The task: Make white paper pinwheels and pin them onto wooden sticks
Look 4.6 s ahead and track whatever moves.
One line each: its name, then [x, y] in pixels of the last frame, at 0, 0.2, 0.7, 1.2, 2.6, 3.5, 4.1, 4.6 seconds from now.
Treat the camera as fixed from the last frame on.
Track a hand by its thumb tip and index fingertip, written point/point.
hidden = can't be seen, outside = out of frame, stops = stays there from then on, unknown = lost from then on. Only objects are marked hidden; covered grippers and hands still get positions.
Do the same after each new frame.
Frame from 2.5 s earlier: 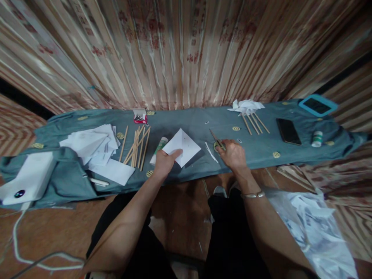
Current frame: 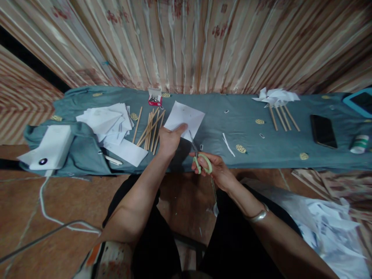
white paper square: [184, 121] [185, 122] [185, 123] [185, 123] [190, 126] [191, 126] [189, 124] [185, 120]
green-handled scissors: [197, 153] [197, 153] [197, 154] [196, 153] [200, 152] [200, 152] [201, 154] [212, 152]
left hand: [189, 124]/[183, 120] [189, 125]/[184, 121] [189, 125]/[184, 123] [189, 125]/[184, 122] [192, 132]/[189, 131] [194, 132]/[190, 131] [191, 130]/[188, 128] [187, 127]/[183, 128]
right hand: [198, 158]/[190, 156] [197, 158]/[190, 156] [197, 158]/[190, 156] [194, 159]/[190, 157] [197, 159]/[192, 156] [197, 159]/[193, 157] [198, 159]/[194, 159] [210, 156]/[204, 158]

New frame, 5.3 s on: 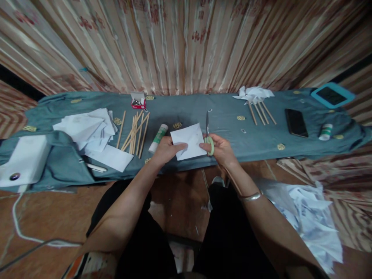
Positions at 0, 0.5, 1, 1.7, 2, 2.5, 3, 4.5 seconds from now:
white paper square: [188, 142] [184, 134] [171, 126] [175, 128] [175, 128] [175, 128] [177, 131] [178, 131]
green-handled scissors: [208, 136] [205, 138] [198, 152] [195, 153] stops
left hand: [188, 146]/[186, 142] [183, 136]/[181, 136] [171, 129]/[169, 129] [173, 131]/[172, 131] [173, 131]/[172, 131] [173, 131]/[172, 131] [176, 133]/[174, 133] [177, 134]/[175, 135]
right hand: [198, 145]/[202, 138] [197, 143]/[198, 142] [197, 158]/[191, 157] [194, 161]/[188, 159] [193, 162]/[188, 159] stops

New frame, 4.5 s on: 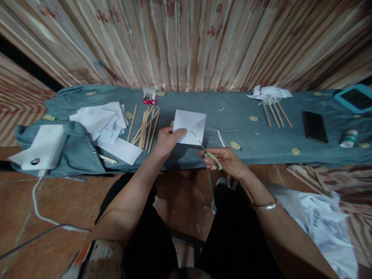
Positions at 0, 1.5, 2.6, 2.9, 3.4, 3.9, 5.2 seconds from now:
white paper square: [189, 127] [205, 149] [193, 127] [189, 125] [182, 120] [187, 121] [187, 123]
green-handled scissors: [206, 152] [227, 132] [217, 128] [211, 131] [203, 155] stops
left hand: [188, 131]/[186, 131] [203, 151]/[200, 150] [201, 135]/[195, 132] [195, 131]/[190, 129] [187, 125]/[183, 125] [192, 128]/[189, 127] [193, 128]/[189, 128]
right hand: [203, 161]/[199, 157] [218, 145]/[220, 135] [203, 133]/[210, 130] [201, 135]/[204, 134] [200, 164]/[197, 161] stops

